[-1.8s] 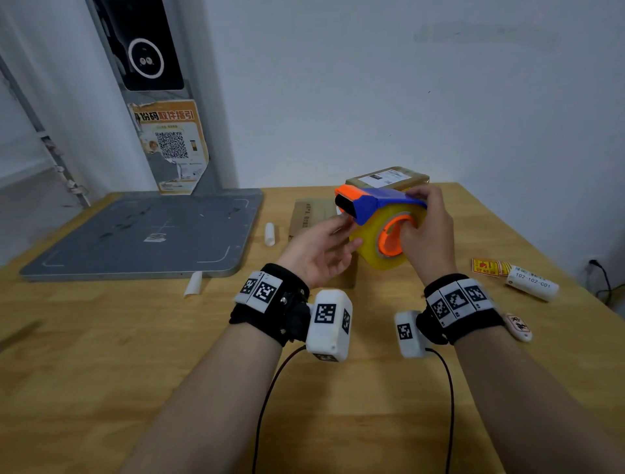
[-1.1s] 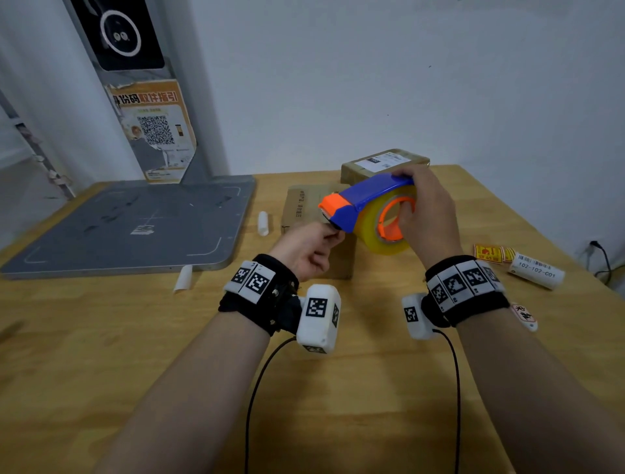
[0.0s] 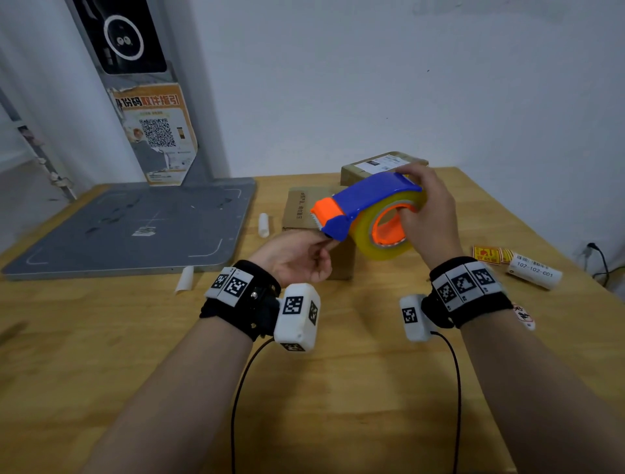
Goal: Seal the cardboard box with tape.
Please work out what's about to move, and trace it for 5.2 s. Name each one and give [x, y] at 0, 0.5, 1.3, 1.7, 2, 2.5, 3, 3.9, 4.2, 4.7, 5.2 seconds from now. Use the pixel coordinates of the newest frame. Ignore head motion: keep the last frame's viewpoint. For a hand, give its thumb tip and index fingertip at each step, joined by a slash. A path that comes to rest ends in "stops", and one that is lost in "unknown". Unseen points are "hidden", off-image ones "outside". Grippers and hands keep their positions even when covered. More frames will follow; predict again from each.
blue and orange tape dispenser: [377, 214] [379, 211] [420, 204] [422, 209] [421, 208] [432, 213] [418, 218] [382, 234] [388, 234] [403, 238] [411, 246]
small cardboard box with torn white sticker: [311, 219] [311, 219] [311, 219] [311, 219] [311, 219] [311, 219] [311, 219] [317, 222] [322, 228] [337, 236] [345, 241]
left hand: [334, 237]/[336, 235] [327, 244]/[329, 239] [275, 219]/[283, 225] [295, 242]/[292, 239] [286, 234]/[285, 227] [269, 220]/[268, 214] [272, 223]/[272, 218] [318, 216]/[314, 212] [324, 224]/[318, 221] [333, 225]/[318, 221] [338, 227]/[320, 222]
right hand: [407, 214]/[398, 172] [411, 208]/[410, 168] [450, 215]/[460, 175] [452, 217]/[462, 180] [451, 216]/[464, 179] [459, 226]/[472, 199] [448, 228]/[456, 206] [402, 236]/[413, 216] [403, 237]/[420, 218] [416, 253]/[422, 193] [426, 259]/[411, 218]

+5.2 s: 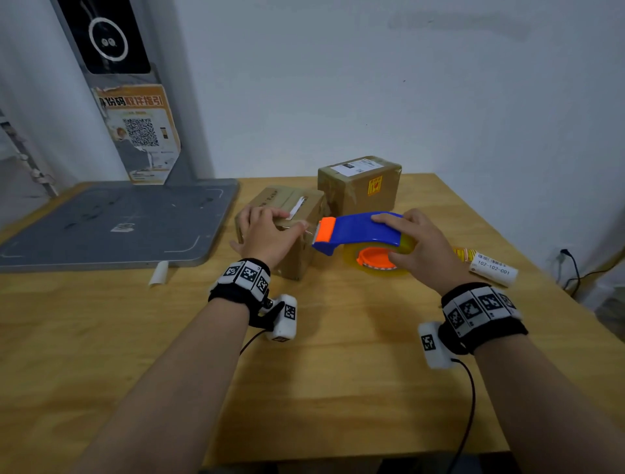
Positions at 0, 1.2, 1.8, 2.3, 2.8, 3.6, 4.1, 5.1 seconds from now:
blue and orange tape dispenser: [367, 239] [377, 254] [377, 248] stops
left hand: [307, 224]/[291, 219] [255, 209]/[233, 205] [295, 212]/[281, 214] [275, 212]/[275, 213] [254, 214]/[274, 222] [269, 205]/[272, 196] [283, 235]/[283, 218] [264, 212]/[278, 206]
right hand: [388, 255]/[372, 215] [380, 245]/[405, 234] [292, 210]/[314, 208] [316, 212]/[332, 203] [334, 209]/[328, 202] [323, 199]/[319, 192] [309, 238]/[306, 218] [320, 218]/[310, 214]

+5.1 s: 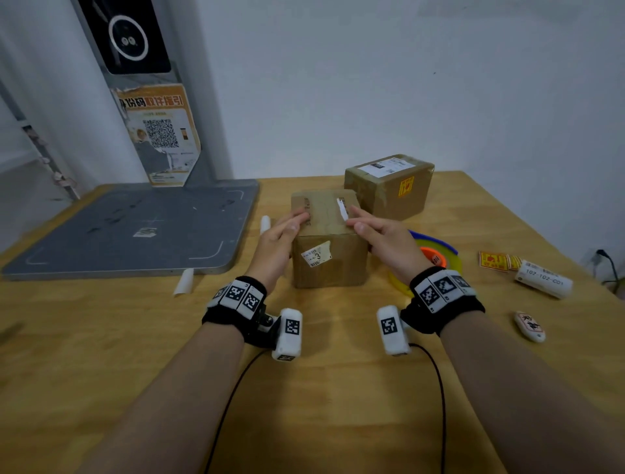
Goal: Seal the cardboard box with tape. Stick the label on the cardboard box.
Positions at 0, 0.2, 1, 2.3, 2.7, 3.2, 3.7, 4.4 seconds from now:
small cardboard box with torn white sticker: [328, 237] [331, 238] [337, 253] stops
white shipping label: [544, 279] [544, 279] [550, 282] [411, 212] [412, 216] [366, 221] [338, 227] [326, 210]
yellow and red fragile sticker: hidden hidden hidden hidden hidden [381, 328] [367, 322] [367, 322]
left hand: [296, 219]/[310, 211] [305, 207]/[317, 199] [379, 207]/[404, 203] [408, 211]/[404, 205] [408, 214]/[403, 207] [362, 218]/[361, 212] [340, 226]/[336, 216] [324, 204]/[328, 206]
right hand: [355, 225]/[344, 220] [360, 222]/[353, 210] [480, 281]/[494, 286] [471, 243]/[478, 255] [438, 241]/[455, 268] [357, 264]/[368, 271] [357, 198]/[353, 209] [356, 196]/[365, 187]

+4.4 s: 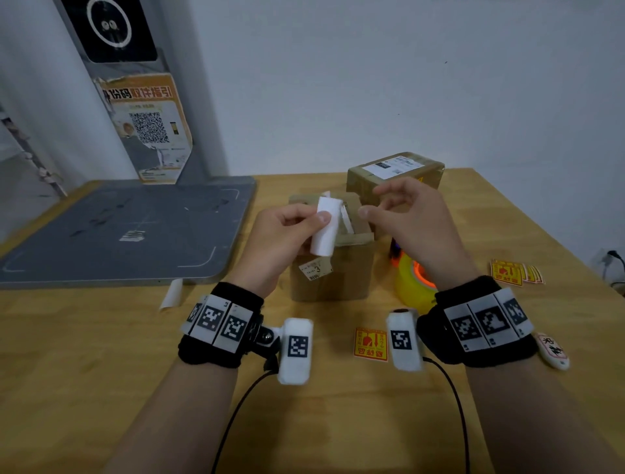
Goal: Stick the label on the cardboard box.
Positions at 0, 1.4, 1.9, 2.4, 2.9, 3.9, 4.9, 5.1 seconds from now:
white shipping label: [326, 225] [351, 204] [354, 201] [349, 187] [346, 181] [346, 181] [379, 182] [391, 175]
left hand: [324, 216]/[328, 218] [339, 197]/[352, 195] [344, 196]/[359, 196] [352, 193]/[360, 192] [342, 190]/[353, 196] [343, 193]/[352, 201] [300, 190]/[304, 196] [292, 190]/[298, 191]
right hand: [361, 207]/[371, 196] [354, 191]/[357, 193] [359, 187]/[358, 190] [355, 189]/[358, 193] [351, 195]/[359, 194] [350, 200]/[358, 196] [409, 181]/[399, 185] [416, 186]/[415, 191]

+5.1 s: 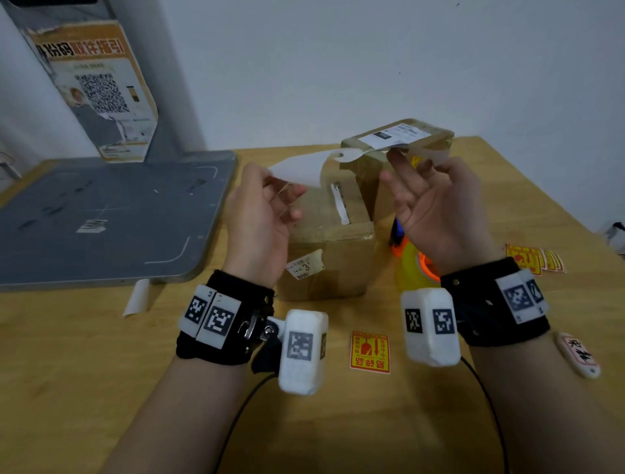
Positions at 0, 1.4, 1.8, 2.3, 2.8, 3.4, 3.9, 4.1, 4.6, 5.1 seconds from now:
white shipping label: [395, 149] [335, 161] [316, 178] [327, 164] [319, 165] [321, 195] [318, 157] [319, 172] [319, 193] [320, 198]
curled white label backing paper: [305, 167] [45, 296] stops
left hand: [270, 172]/[277, 174] [331, 168]/[337, 171] [313, 178]/[306, 139] [319, 179]/[319, 145] [292, 186]/[278, 161] [282, 186]/[288, 181] [295, 190]/[282, 176] [298, 190]/[298, 191] [301, 200]/[300, 211] [308, 202]/[295, 195]
right hand: [428, 162]/[426, 170] [369, 171]/[365, 179] [385, 150]/[364, 178] [358, 133]/[351, 149] [348, 126]/[351, 136] [332, 169]/[338, 171] [332, 132]/[337, 137] [331, 148]/[334, 155] [329, 166]/[333, 167] [330, 176]/[336, 180]

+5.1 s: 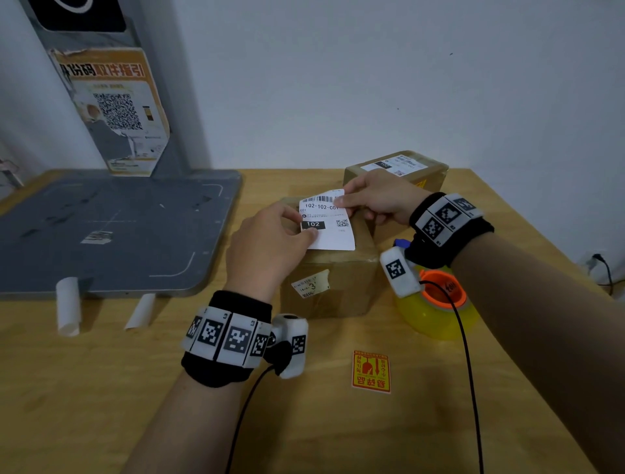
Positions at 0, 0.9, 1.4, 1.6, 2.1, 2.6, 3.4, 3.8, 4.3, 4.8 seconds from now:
small cardboard box with torn white sticker: [330, 259] [330, 259] [330, 259] [330, 259] [330, 259] [330, 259] [330, 259] [330, 259] [324, 266] [322, 279]
left hand: [318, 224]/[305, 217] [319, 233]/[316, 230] [319, 233]/[317, 230] [318, 233]/[318, 228] [318, 234]/[318, 230] [319, 238]/[330, 234] [322, 240]/[315, 199] [319, 239]/[307, 202] [301, 252]/[293, 204] [299, 273]/[279, 232]
right hand: [336, 201]/[341, 204] [335, 193]/[338, 192] [332, 199]/[338, 199] [332, 200]/[341, 201] [345, 196]/[324, 227] [348, 221]/[323, 233] [324, 226]/[316, 203] [327, 216]/[318, 199] [332, 201]/[330, 203] [377, 227]/[381, 254]

